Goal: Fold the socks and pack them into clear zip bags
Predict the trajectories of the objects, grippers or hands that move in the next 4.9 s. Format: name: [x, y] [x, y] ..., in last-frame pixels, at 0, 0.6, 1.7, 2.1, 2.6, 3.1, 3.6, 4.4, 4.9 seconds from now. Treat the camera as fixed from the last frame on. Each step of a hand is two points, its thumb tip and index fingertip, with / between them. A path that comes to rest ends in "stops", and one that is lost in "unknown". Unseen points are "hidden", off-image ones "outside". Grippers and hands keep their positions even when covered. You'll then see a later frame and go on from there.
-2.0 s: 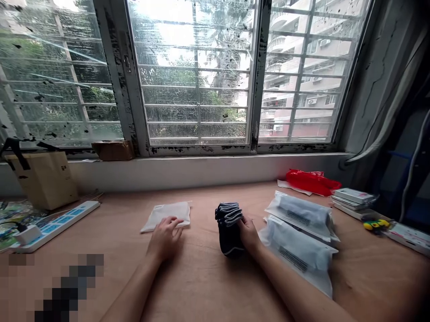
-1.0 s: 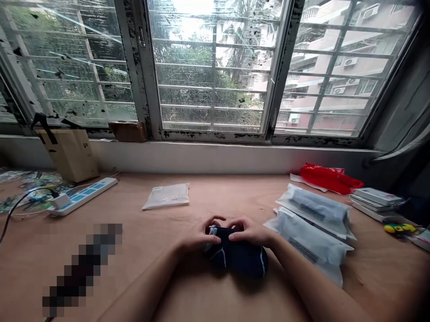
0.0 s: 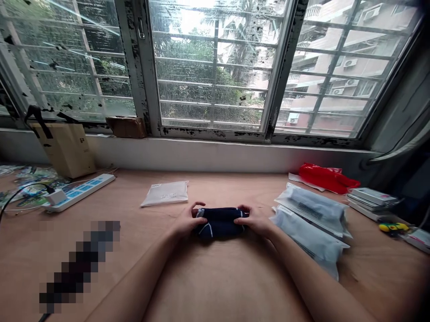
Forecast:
navy socks with white trim: [220, 223] [220, 212] [224, 199] stops
frosted zip bag: [309, 237] [309, 237] [309, 237] [309, 237] [300, 240] [272, 238] [239, 218] [204, 220] [207, 220]
left hand: [208, 219]/[206, 206] [206, 214]/[207, 206] [209, 211]/[215, 203] [209, 206]/[212, 196] [210, 206]/[213, 197] [233, 232]/[240, 219] [205, 197]/[206, 197] [230, 220]/[239, 219] [227, 220]/[235, 216]
right hand: [235, 222]/[235, 214] [240, 211]/[239, 205] [238, 214]/[236, 205] [238, 215]/[237, 200] [274, 221]/[267, 217] [243, 220]/[240, 223] [270, 193]/[248, 203] [225, 224]/[224, 224] [227, 220]/[225, 220]

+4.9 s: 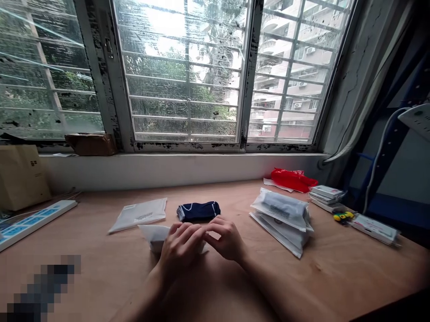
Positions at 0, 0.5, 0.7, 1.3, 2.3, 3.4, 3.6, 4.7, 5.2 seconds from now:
frosted zip bag: [171, 240] [198, 232] [202, 226] [196, 232] [198, 230] [192, 245] [193, 251] [196, 249] [200, 250]
grey socks: hidden [199, 236] [203, 229] [199, 235] [208, 227] [238, 204] [235, 209] stops
left hand: [201, 235]/[209, 230] [183, 219]/[187, 219] [173, 215]/[176, 215] [181, 228]/[186, 226] [187, 227]/[190, 230] [157, 217]/[169, 220] [175, 227]/[181, 231] [230, 269]/[234, 240] [212, 252]/[209, 231]
right hand: [202, 235]/[201, 235] [218, 215]/[216, 221] [227, 207]/[225, 212] [208, 232]/[207, 230] [218, 228]/[216, 231] [242, 197]/[237, 202] [239, 199]/[234, 202] stops

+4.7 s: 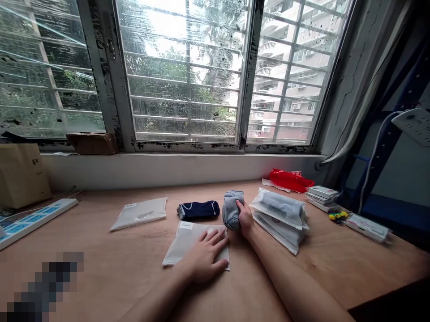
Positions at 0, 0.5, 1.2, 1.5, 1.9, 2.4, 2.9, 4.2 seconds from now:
frosted zip bag: [196, 246] [200, 247] [202, 237] [155, 200] [145, 201] [141, 211] stops
grey socks: [232, 209] [233, 209] [234, 208] [233, 209] [232, 210] [216, 235] [209, 240] [201, 206]
left hand: [228, 265]/[232, 238] [211, 249]/[208, 229] [197, 244]/[197, 251] [144, 179]/[144, 184] [154, 205]/[153, 204] [200, 217]/[200, 196] [202, 235]/[200, 229] [184, 218]/[193, 206]
right hand: [236, 201]/[233, 198] [237, 200]/[234, 199] [239, 199]/[236, 197] [238, 200]/[234, 197] [237, 200]/[233, 198] [213, 227]/[211, 225] [214, 246]/[208, 230] [217, 213]/[211, 208]

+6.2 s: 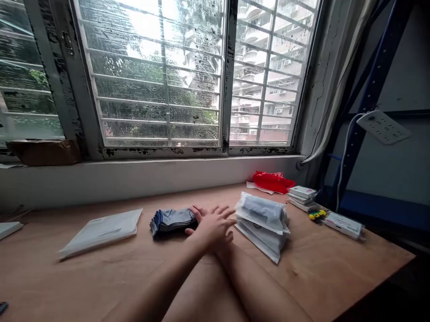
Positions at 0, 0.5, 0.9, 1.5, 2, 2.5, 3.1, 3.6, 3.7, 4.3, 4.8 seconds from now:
frosted zip bag: [262, 211] [259, 209] [196, 201] [165, 241] [140, 259] [147, 257] [164, 245] [163, 248] [162, 252] [160, 256] [166, 254]
blue socks with white trim: hidden hidden [198, 207] hidden hidden hidden hidden [162, 253] [162, 254] [162, 258] [168, 257]
left hand: [231, 233]/[236, 225] [243, 216]/[248, 202] [182, 202]/[191, 183] [146, 251]/[155, 243] [166, 266]/[172, 267] [160, 262]/[162, 265] [138, 250]/[139, 252] [129, 248]/[132, 247] [133, 251]/[137, 249] [141, 257]/[142, 251] [157, 276]/[161, 254]

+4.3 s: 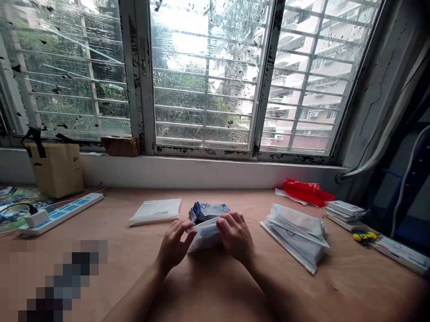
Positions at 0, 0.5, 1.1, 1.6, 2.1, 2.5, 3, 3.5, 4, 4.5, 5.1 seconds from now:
frosted zip bag: [207, 234] [210, 235] [209, 245] [210, 240] [210, 247] [212, 238] [208, 232] [209, 235] [183, 222] [161, 211] [161, 211]
blue socks with white trim: [209, 236] [212, 237] [218, 244] [213, 241] [215, 249] [223, 239] [222, 230] [231, 221] [262, 204] [237, 224] [230, 250]
left hand: [194, 232]/[194, 227] [203, 250]/[206, 233] [201, 250]/[209, 237] [200, 248]/[208, 238] [200, 250]/[208, 239] [198, 242]/[203, 237] [199, 238]/[193, 244] [200, 234]/[196, 243] unknown
right hand: [220, 226]/[216, 225] [217, 235]/[212, 231] [225, 250]/[214, 240] [218, 248]/[225, 257] [221, 251]/[220, 253] [224, 238]/[222, 242] [230, 233]/[222, 229] [239, 217]/[236, 213] [264, 197]/[258, 201] [237, 210]/[231, 210] [223, 239]/[220, 231]

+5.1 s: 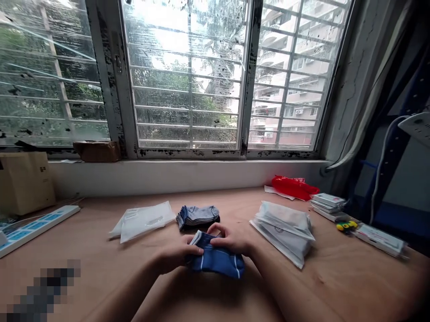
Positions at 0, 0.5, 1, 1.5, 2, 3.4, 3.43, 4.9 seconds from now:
blue socks with white trim: [216, 257] [202, 209] stops
frosted zip bag with brown socks: [286, 217] [286, 217] [286, 217] [286, 217] [286, 217] [283, 215] [283, 215] [195, 235]
left hand: [204, 253]/[207, 246] [188, 212]/[192, 206] [181, 204]/[191, 203] [195, 216]/[203, 205] [193, 229]/[202, 213] [183, 238]/[185, 230] [183, 239]/[185, 231] [170, 227]/[169, 229]
right hand: [209, 246]/[207, 237] [218, 213]/[215, 207] [218, 210]/[210, 210] [206, 214]/[201, 207] [206, 224]/[204, 211] [281, 213]/[279, 214] [282, 211]/[281, 212] [217, 224]/[218, 227]

